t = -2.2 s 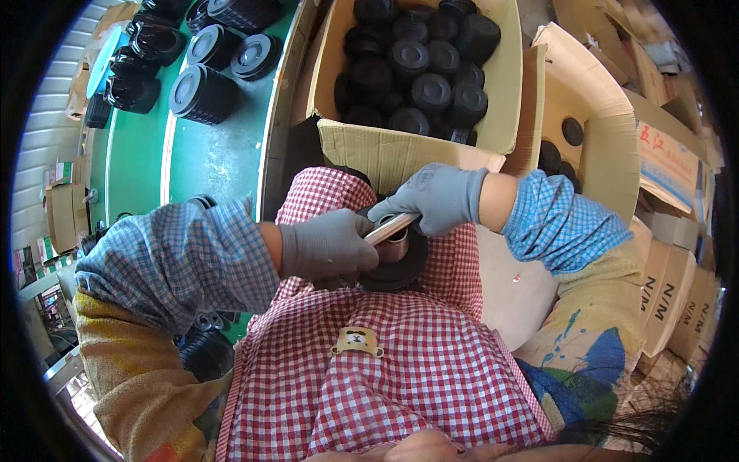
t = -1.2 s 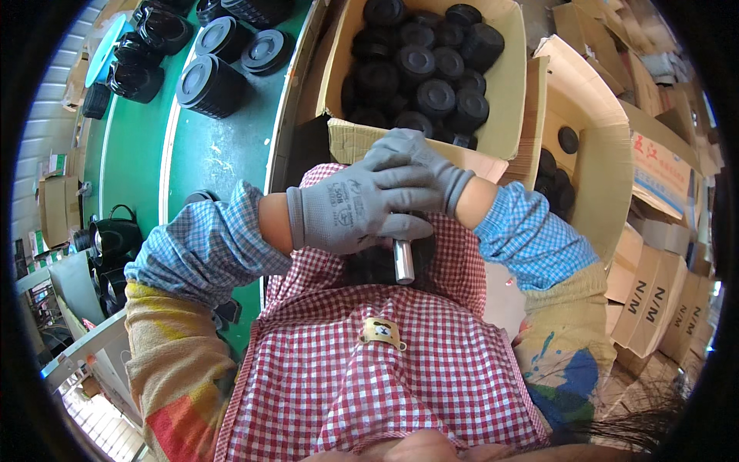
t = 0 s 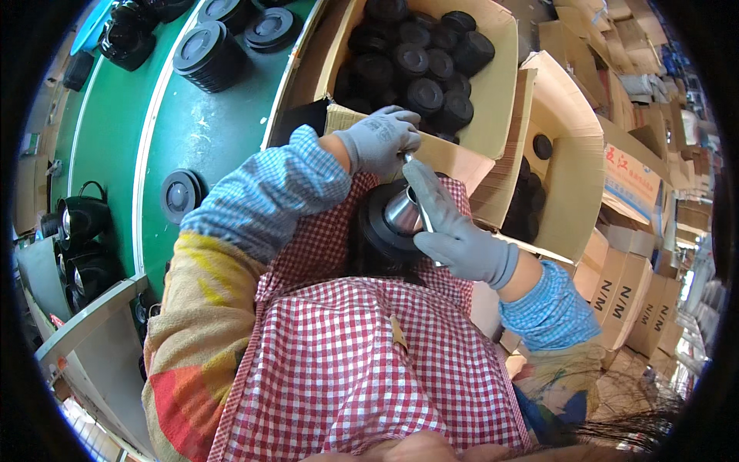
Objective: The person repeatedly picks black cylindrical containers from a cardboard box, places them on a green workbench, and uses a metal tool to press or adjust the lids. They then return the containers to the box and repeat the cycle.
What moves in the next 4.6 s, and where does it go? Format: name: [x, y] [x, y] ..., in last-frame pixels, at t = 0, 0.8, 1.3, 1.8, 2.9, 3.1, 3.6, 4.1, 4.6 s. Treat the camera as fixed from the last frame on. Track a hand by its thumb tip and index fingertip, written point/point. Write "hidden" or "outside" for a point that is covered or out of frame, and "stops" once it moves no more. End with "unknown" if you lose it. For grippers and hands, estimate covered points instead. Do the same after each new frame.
metal T-handle socket wrench: [413, 210] [420, 228] [414, 232] [424, 238] [414, 223] [424, 226] [417, 225] [422, 230] [418, 218]
round black plastic base cap: [393, 223] [395, 234] [394, 242] [399, 247] [391, 235] [400, 238] [393, 239] [398, 243] [406, 233]
left hand: [403, 155]/[412, 150] [417, 189]/[426, 174] [407, 196]/[412, 179] [402, 203]/[397, 184] [407, 181]/[406, 173] [407, 187]/[407, 179] [404, 194]/[403, 180] [394, 204]/[390, 192] [393, 261]/[371, 244]
right hand: [417, 245]/[408, 170] [409, 270]/[408, 195] [425, 287]/[417, 209] [443, 281]/[427, 215] [410, 264]/[430, 200] [429, 266]/[437, 201] [424, 269]/[427, 202] [441, 271]/[429, 212] [443, 194]/[409, 170]

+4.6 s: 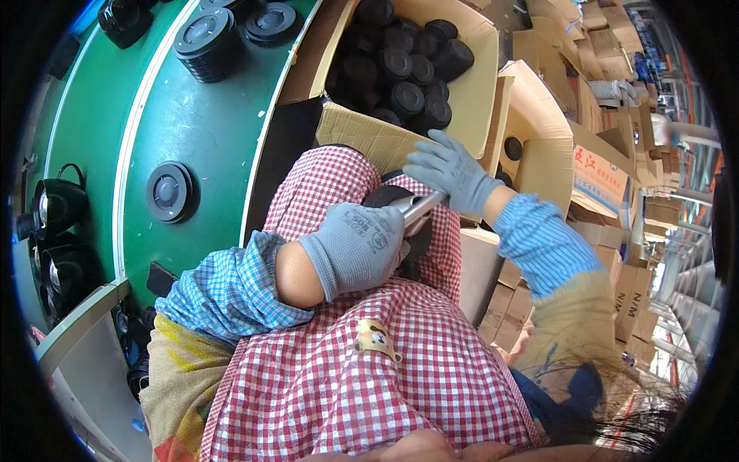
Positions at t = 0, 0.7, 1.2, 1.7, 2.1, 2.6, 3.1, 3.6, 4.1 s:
metal T-handle socket wrench: [416, 213] [195, 116] [184, 126] stops
round black plastic base cap: [406, 226] [393, 219] [372, 191] [406, 200] [402, 203] [385, 212] [404, 198] [418, 208] [412, 200]
left hand: [401, 251]/[378, 236] [179, 151]/[172, 146] [372, 144]/[376, 126] [400, 197]/[407, 141] [403, 199]/[403, 141] [378, 207]/[395, 149] [414, 288]/[434, 205] [424, 266]/[439, 188] [393, 190]/[394, 136]
right hand: [436, 191]/[407, 168] [395, 247]/[396, 206] [379, 199]/[387, 144] [406, 185]/[412, 136] [410, 214]/[415, 151] [388, 229]/[398, 159] [405, 162]/[421, 118] [400, 164]/[425, 114] [439, 193]/[435, 139]

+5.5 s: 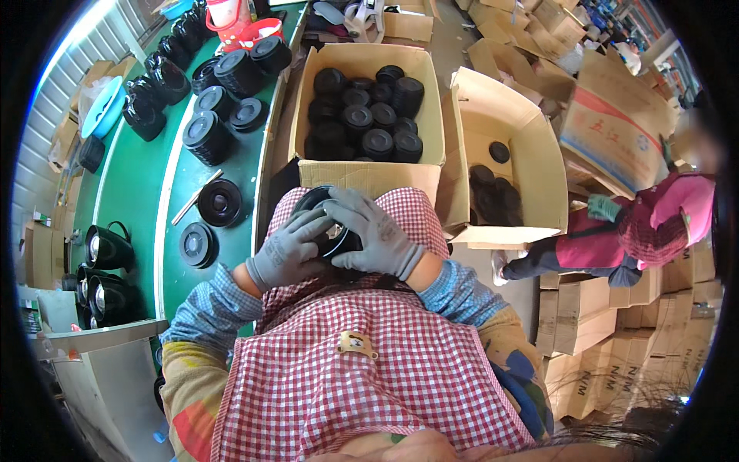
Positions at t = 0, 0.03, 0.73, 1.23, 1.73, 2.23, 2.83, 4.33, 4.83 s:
glossy black thermos jug: [330, 233] [330, 235] [316, 262] [324, 262] [332, 265] [328, 270] [365, 253] [357, 256] [357, 256]
round black plastic base cap: [219, 202] [219, 202] [219, 202] [219, 202] [219, 202] [219, 202] [219, 202] [359, 216] [353, 221]
left hand: [318, 266]/[316, 248] [314, 263]/[310, 246] [293, 261]/[310, 241] [302, 268]/[316, 240] [307, 264]/[320, 241] [273, 255]/[297, 246] [349, 270]/[355, 258] [341, 205]/[357, 205] [343, 216]/[355, 216]
right hand: [336, 266]/[326, 206] [342, 262]/[338, 197] [338, 310]/[352, 208] [352, 313]/[375, 204] [360, 319]/[378, 215] [362, 324]/[369, 240] [370, 224]/[359, 205] [376, 218]/[368, 216] [369, 223]/[376, 226]

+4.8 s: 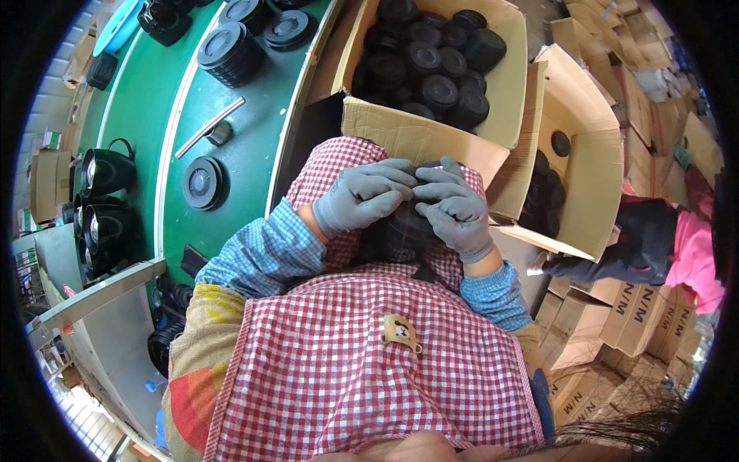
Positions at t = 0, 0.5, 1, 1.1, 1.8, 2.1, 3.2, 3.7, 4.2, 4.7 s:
round black plastic base cap: [406, 210] [412, 216] [414, 212] [410, 207] [408, 206] [414, 206] [415, 196] hidden hidden hidden
left hand: [395, 199]/[408, 198] [398, 206]/[408, 202] [414, 234]/[417, 158] [410, 219]/[407, 145] [413, 221]/[414, 150] [396, 182]/[393, 141] [457, 196]/[455, 189] [445, 186]/[445, 177] [447, 195]/[441, 190] [437, 204]/[436, 193]
right hand: [422, 210]/[430, 218] [422, 212]/[428, 216] [439, 210]/[423, 174] [433, 224]/[420, 188] [419, 245]/[418, 196] [411, 277]/[402, 209] [413, 240]/[391, 213] [391, 255]/[363, 221] [394, 253]/[361, 229] [397, 257]/[361, 226]

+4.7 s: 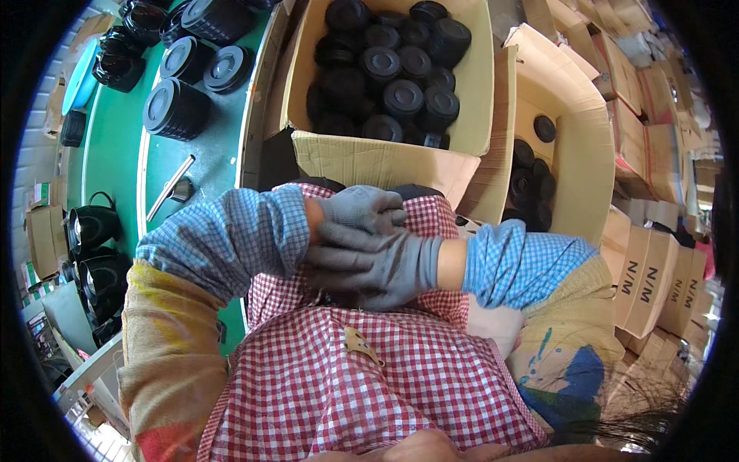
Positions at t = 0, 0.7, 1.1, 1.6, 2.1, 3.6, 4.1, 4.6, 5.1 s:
glossy black thermos jug: hidden [373, 290] [186, 236] [108, 109] stops
round black plastic base cap: hidden [374, 266] [149, 219] hidden hidden hidden hidden hidden hidden
glossy black thermos jug: [92, 226] [92, 226] [92, 226] [92, 226] [86, 232] [362, 278] [355, 271] [361, 310] [361, 310]
round black plastic base cap: [163, 104] [163, 104] [163, 104] [163, 104] [163, 104] [163, 104] [170, 99] [354, 240] [372, 281]
left hand: [398, 237]/[398, 222] [268, 230]/[281, 231] [174, 265]/[194, 251] [116, 112]/[114, 120] [97, 199]/[79, 204] [311, 216]/[330, 186] [179, 122]/[164, 102] [309, 256]/[337, 199] [351, 259]/[373, 253]
right hand: [358, 303]/[313, 283] [379, 247]/[367, 212] [265, 254]/[236, 169] [403, 198]/[403, 176] [398, 194]/[395, 174] [388, 280]/[367, 239] [369, 277]/[357, 231] [425, 223]/[368, 196] [398, 290]/[386, 269]

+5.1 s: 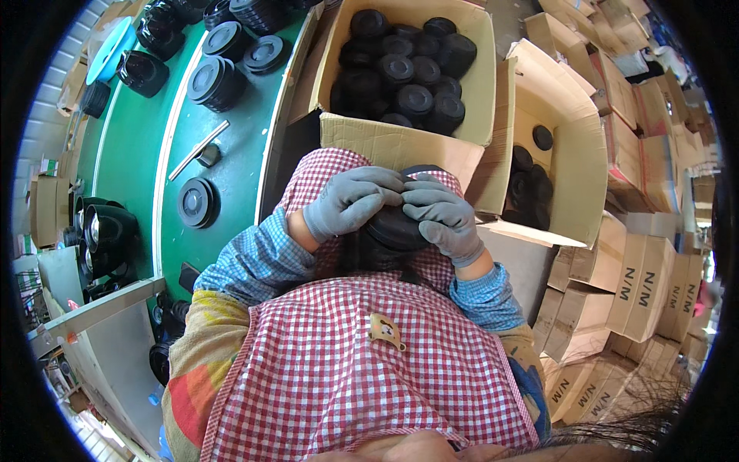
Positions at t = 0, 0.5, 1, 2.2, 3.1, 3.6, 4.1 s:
round black plastic base cap: [398, 214] [395, 213] [403, 220] [391, 209] [379, 213] [391, 209] hidden
left hand: [379, 199]/[397, 199] [378, 197]/[393, 200] [378, 214]/[393, 197] [369, 181]/[393, 175] [419, 176]/[421, 166] [419, 183]/[422, 180] [424, 198]/[423, 191]
right hand: [419, 231]/[407, 216] [412, 222]/[401, 214] [420, 203]/[403, 189] [412, 206]/[401, 171] [373, 266]/[343, 205] [388, 250]/[359, 203] [360, 264]/[327, 226]

